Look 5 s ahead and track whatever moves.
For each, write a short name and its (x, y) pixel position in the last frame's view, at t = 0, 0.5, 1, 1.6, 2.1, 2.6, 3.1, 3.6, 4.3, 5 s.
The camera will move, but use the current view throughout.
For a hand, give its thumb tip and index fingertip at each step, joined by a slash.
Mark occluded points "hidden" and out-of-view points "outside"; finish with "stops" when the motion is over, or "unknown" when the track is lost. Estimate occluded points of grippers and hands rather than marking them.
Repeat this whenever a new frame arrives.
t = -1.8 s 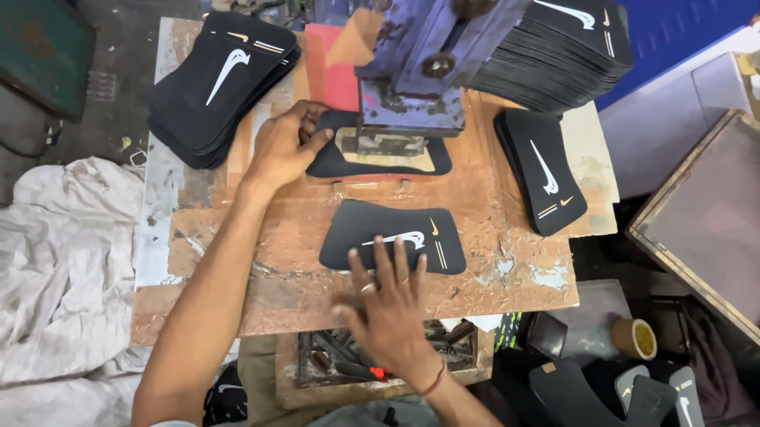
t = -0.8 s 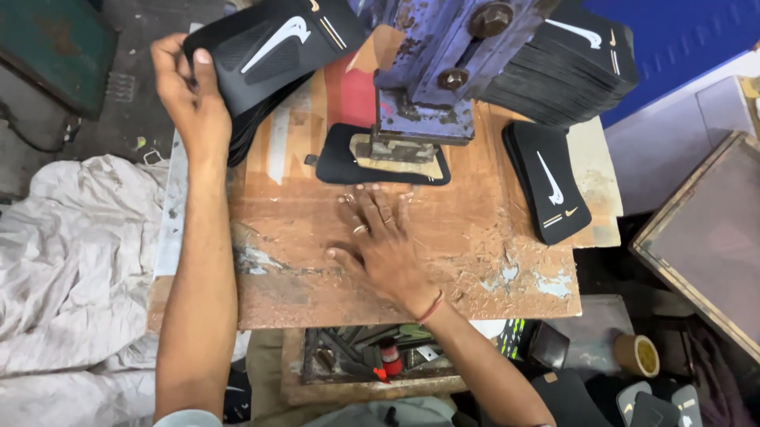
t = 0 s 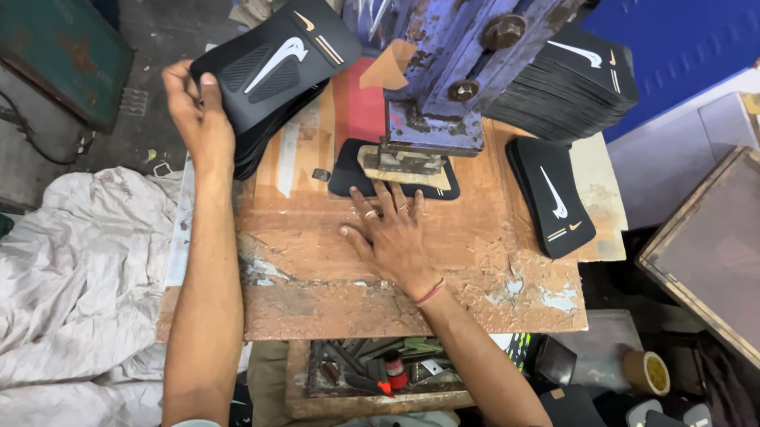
black panel with white swoosh: (273, 65) (263, 99) (263, 99) (263, 99) (263, 99) (263, 99) (263, 99) (263, 99) hidden hidden
black panel with white swoosh: (394, 172) (395, 172) (397, 177) (397, 177) (397, 177) (397, 177) (397, 177) (394, 169) (290, 76) (281, 69)
black panel with white swoosh: (553, 195) (553, 195) (553, 195) (553, 195) (558, 191) (545, 201) (413, 256) (407, 248) (394, 175) (390, 175)
left hand: (209, 76)/(200, 67) (333, 161)/(331, 139) (296, 126)/(276, 88) (279, 142)/(243, 92) (276, 139)/(242, 90) (276, 137)/(239, 88) (319, 134)/(310, 104) (342, 158)/(335, 143) (222, 74)/(218, 65) (210, 75)/(203, 64)
right hand: (342, 231)/(354, 190) (346, 228)/(356, 190) (360, 268)/(367, 223) (377, 303)/(384, 261) (530, 210)/(569, 190) (537, 211)/(550, 201) (401, 283)/(415, 270) (353, 312)/(370, 259) (334, 232)/(348, 187) (373, 296)/(382, 256)

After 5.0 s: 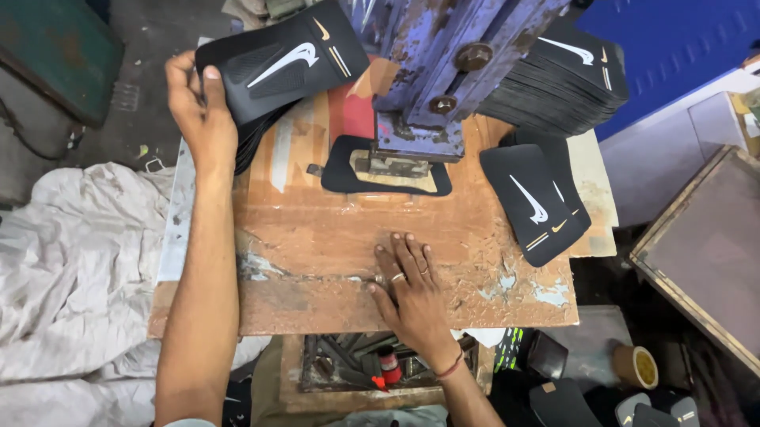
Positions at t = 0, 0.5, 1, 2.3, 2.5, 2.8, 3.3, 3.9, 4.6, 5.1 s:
black panel with white swoosh: (281, 65) (277, 67) (261, 73) (248, 94) hidden hidden hidden hidden hidden hidden
black panel with white swoosh: (386, 168) (386, 168) (386, 168) (325, 109) (283, 77) (284, 75) (278, 69) (279, 70) (280, 66) (270, 98)
black panel with white swoosh: (531, 203) (531, 204) (420, 262) (398, 180) (388, 171) stops
black panel with white swoosh: (556, 185) (556, 185) (556, 185) (556, 185) (556, 185) (556, 185) (556, 185) (556, 185) (467, 235) (438, 253)
left hand: (212, 71)/(205, 60) (209, 71)/(203, 60) (199, 84)/(184, 65) (282, 97)/(284, 89) (220, 74)/(219, 66) (216, 69)/(212, 61) (208, 66)/(205, 58) (209, 67)/(207, 58) (208, 67)/(205, 58) (226, 84)/(202, 59)
right hand: (371, 290)/(381, 250) (492, 218)/(534, 191) (402, 286)/(420, 256) (343, 245)/(355, 193) (329, 233)/(341, 182) (321, 229)/(335, 181) (379, 294)/(386, 252) (386, 291)/(394, 256) (479, 265)/(485, 246) (419, 277)/(435, 262)

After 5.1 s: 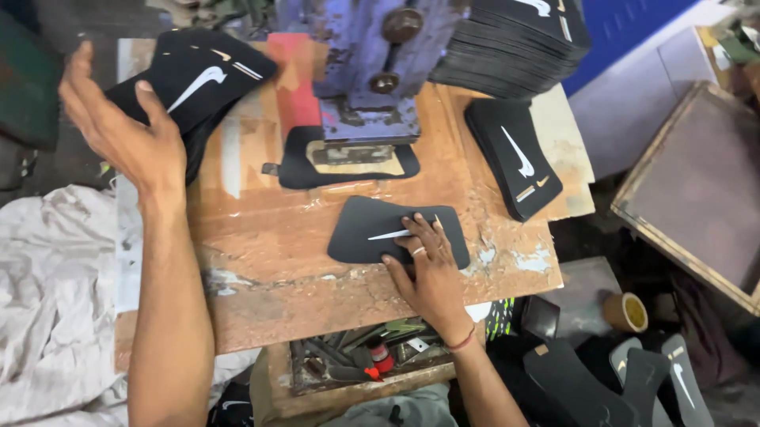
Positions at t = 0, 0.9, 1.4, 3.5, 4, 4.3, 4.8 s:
black panel with white swoosh: (349, 158) (300, 125) (204, 83) (228, 122) (228, 122) (228, 122) (212, 96)
black panel with white swoosh: (397, 234) (397, 235) (388, 241) (413, 221) stops
left hand: (136, 82)/(95, 56) (261, 106)/(262, 94) (113, 76)/(112, 69) outside outside outside/(169, 14) (216, 147)/(185, 55)

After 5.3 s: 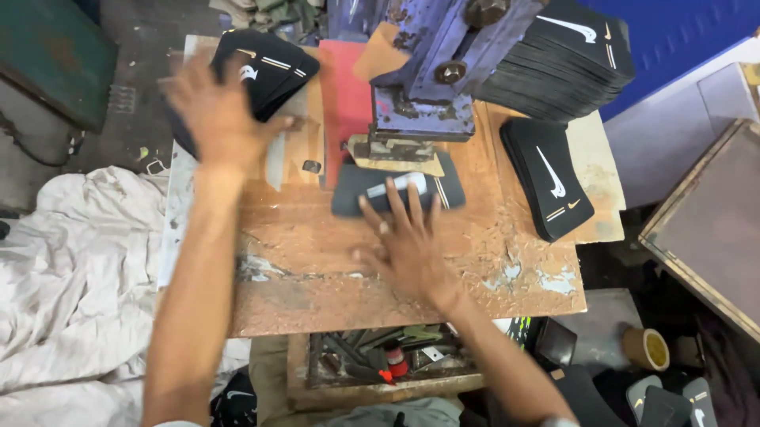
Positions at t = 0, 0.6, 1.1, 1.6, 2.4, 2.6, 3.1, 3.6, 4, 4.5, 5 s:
black panel with white swoosh: (398, 186) (384, 149) stops
black panel with white swoosh: (551, 176) (551, 176) (551, 176) (551, 176) (551, 176) (551, 176) (551, 176) (548, 172) (439, 238) (400, 239) (398, 240)
left hand: (290, 120)/(238, 55) (319, 149)/(321, 129) (340, 390)/(365, 335) unknown
right hand: (354, 254)/(364, 199) (342, 219)/(351, 173) (522, 324)/(533, 314) (514, 308)/(512, 296) (509, 306)/(514, 294) (509, 325)/(514, 324) (483, 282)/(487, 280) (530, 188)/(553, 175) (477, 265)/(480, 245) (395, 267)/(408, 246) (344, 311)/(357, 253)

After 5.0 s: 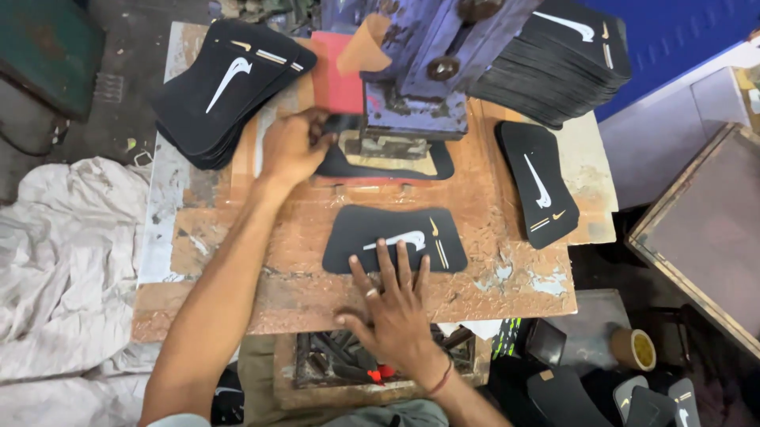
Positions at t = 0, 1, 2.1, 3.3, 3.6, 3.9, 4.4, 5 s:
black panel with white swoosh: (384, 152) (253, 43) (246, 44) (227, 83) (227, 83) (227, 83) hidden hidden
black panel with white swoosh: (394, 241) (379, 158) (379, 158) (379, 159) (381, 144) (297, 70) (255, 56) (246, 55)
black panel with white swoosh: (537, 183) (537, 183) (536, 183) (400, 246) (399, 236) (388, 152) (380, 166) (380, 166)
left hand: (333, 134)/(329, 117) (180, 44)/(175, 36) (177, 46)/(171, 36) (327, 148)/(323, 125) (331, 130)/(329, 114) (249, 63)/(251, 54) (177, 51)/(173, 43) (167, 52)/(159, 42)
right hand: (339, 311)/(353, 253) (359, 283)/(366, 236) (528, 193)/(540, 186) (377, 278)/(389, 248) (342, 307)/(359, 249) (331, 219)/(346, 165) (348, 263)/(355, 214) (364, 286)/(371, 247)

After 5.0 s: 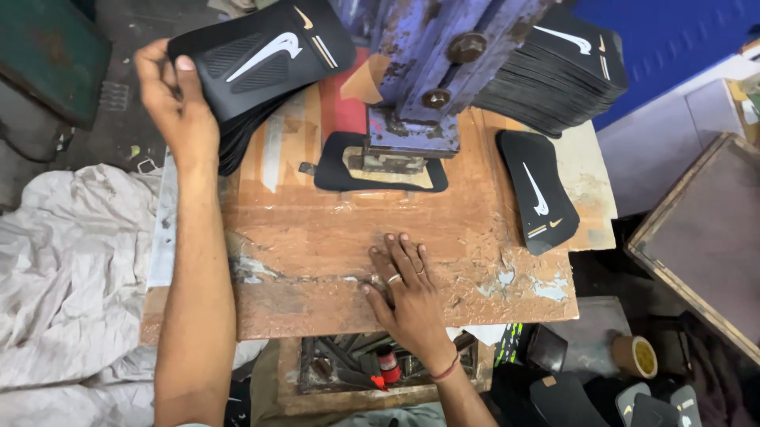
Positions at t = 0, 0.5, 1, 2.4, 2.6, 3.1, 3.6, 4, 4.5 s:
black panel with white swoosh: (261, 61) (250, 71) (251, 87) (251, 87) hidden hidden hidden hidden hidden
black panel with white swoosh: (380, 164) (380, 164) (380, 164) (305, 78) (279, 60) (274, 57) (271, 60) (266, 55) (258, 58)
black panel with white swoosh: (537, 191) (559, 202) (421, 255) (394, 168) (392, 161) stops
black panel with white swoosh: hidden hidden (541, 197) (541, 197) (541, 197) (541, 197) (541, 197) (541, 197) (440, 245)
left hand: (184, 56)/(178, 47) (185, 94)/(207, 85) (252, 83)/(231, 46) (256, 77)/(262, 65) (210, 53)/(208, 42) (200, 51)/(198, 42) (195, 56)/(190, 43) (191, 56)/(184, 43) (186, 61)/(178, 46)
right hand: (368, 287)/(375, 249) (527, 210)/(561, 192) (394, 286)/(409, 259) (339, 233)/(350, 178) (331, 226)/(343, 175) (366, 289)/(375, 242) (369, 291)/(378, 251) (490, 220)/(524, 199) (454, 273)/(460, 247)

